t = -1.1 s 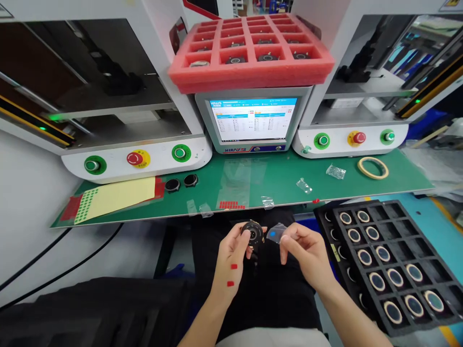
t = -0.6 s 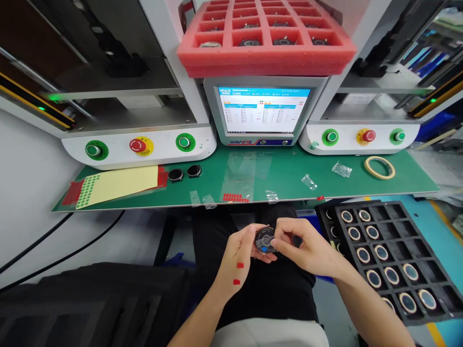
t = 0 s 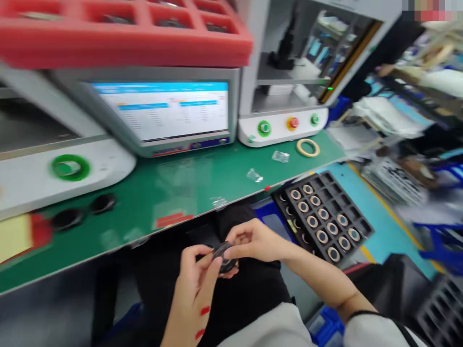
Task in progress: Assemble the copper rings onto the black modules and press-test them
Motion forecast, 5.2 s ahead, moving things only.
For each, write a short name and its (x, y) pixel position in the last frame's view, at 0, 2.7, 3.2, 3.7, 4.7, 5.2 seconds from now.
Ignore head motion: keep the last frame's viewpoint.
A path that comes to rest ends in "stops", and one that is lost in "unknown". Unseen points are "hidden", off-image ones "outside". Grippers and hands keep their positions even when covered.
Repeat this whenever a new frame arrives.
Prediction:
black round module: hidden hidden hidden hidden (195, 241) (194, 262)

